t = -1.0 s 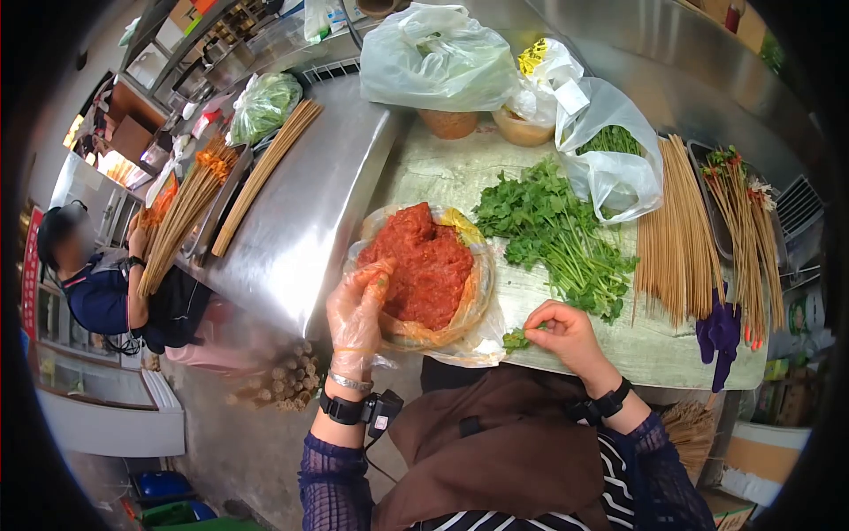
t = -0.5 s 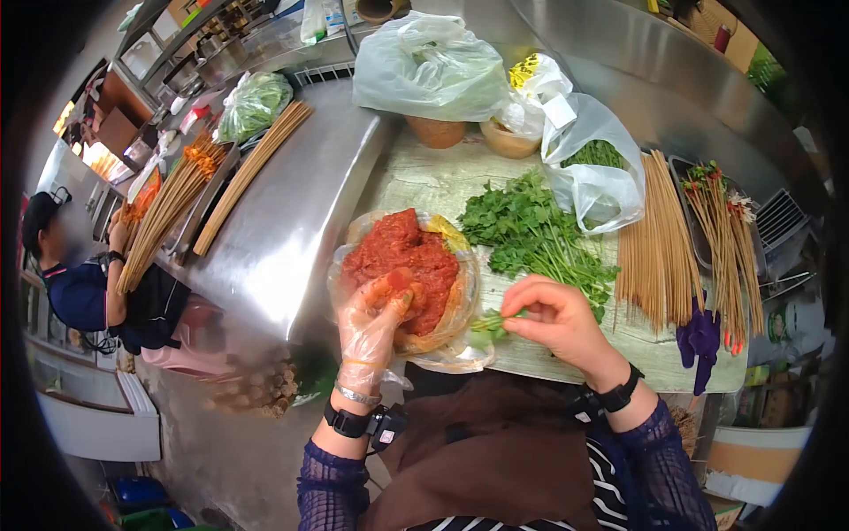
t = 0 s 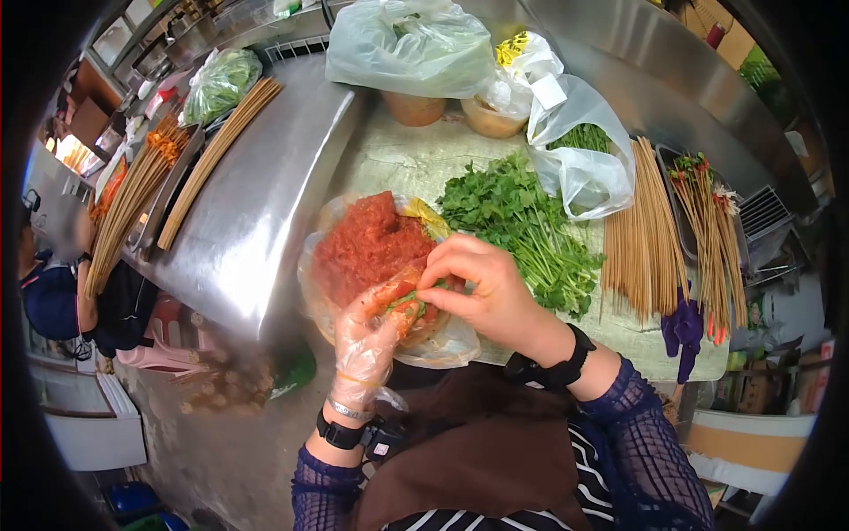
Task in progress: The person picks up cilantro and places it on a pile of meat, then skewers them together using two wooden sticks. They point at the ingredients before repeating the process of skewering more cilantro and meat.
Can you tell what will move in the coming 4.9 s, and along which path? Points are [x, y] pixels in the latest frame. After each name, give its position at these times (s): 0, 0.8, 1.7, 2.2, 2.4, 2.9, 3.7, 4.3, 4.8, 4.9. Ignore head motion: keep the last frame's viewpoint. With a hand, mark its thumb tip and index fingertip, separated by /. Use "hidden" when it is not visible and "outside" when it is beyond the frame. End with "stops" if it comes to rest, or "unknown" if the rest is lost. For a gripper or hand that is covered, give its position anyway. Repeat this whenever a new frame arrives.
small folded cilantro sprig: [409, 305] [426, 287] [406, 271] [387, 270] [396, 273] [408, 300] [411, 296] [395, 285] [386, 278] [383, 276]
slice of red marinated meat: [402, 289] [411, 296] [392, 285] [377, 285] [384, 282] [395, 301] [405, 306] [396, 302] [391, 299] [389, 297]
pair of wooden skewers: hidden hidden [596, 225] [527, 284] [551, 300] [542, 246] [562, 245] [569, 300] [560, 350] [561, 358]
left hand: [409, 307]/[405, 283] [403, 299]/[399, 287] [386, 283]/[375, 265] [370, 282]/[366, 265] [378, 289]/[373, 268] [396, 309]/[396, 291] [390, 305]/[397, 286] [370, 298]/[373, 273] [367, 295]/[369, 268] [366, 294]/[368, 267]
right hand: [430, 294]/[434, 286] [639, 227]/[646, 228] [604, 221]/[591, 224] [462, 301]/[447, 301] [476, 300]/[450, 306] [504, 234]/[477, 251] [503, 240]/[481, 260] [525, 284]/[497, 294] [489, 323]/[470, 323] [482, 326]/[466, 325]

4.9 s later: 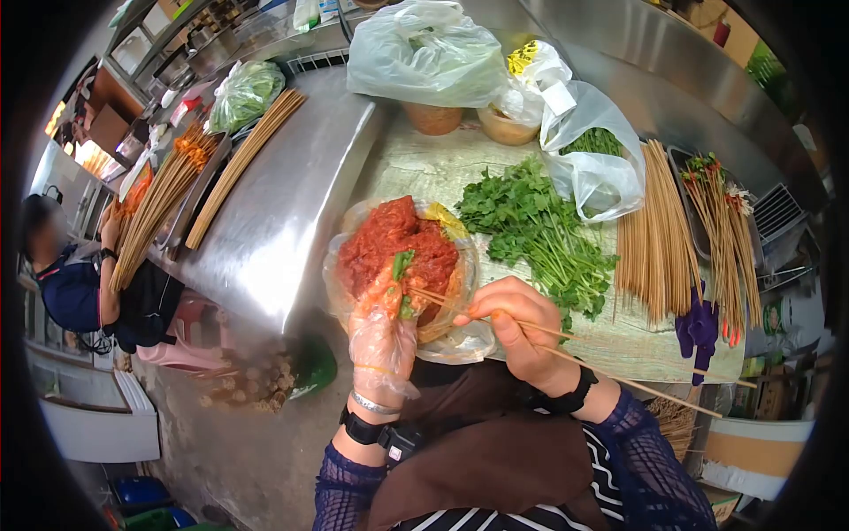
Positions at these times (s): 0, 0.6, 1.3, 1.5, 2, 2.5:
small folded cilantro sprig: [403, 272] [400, 269] [440, 226] [686, 130] hidden hidden
slice of red marinated meat: [409, 292] [395, 285] [438, 240] [691, 131] hidden hidden
pair of wooden skewers: [568, 345] [558, 378] [592, 293] [726, 231] hidden hidden
left hand: [387, 288]/[390, 264] [390, 288]/[384, 268] [374, 269]/[353, 239] [372, 277]/[348, 248] [380, 279]/[361, 251] [385, 279]/[375, 256]
right hand: [492, 314]/[478, 313] [461, 333]/[456, 319] [597, 293]/[576, 288] [740, 256]/[733, 236] [723, 228]/[708, 220] [558, 236]/[563, 230]

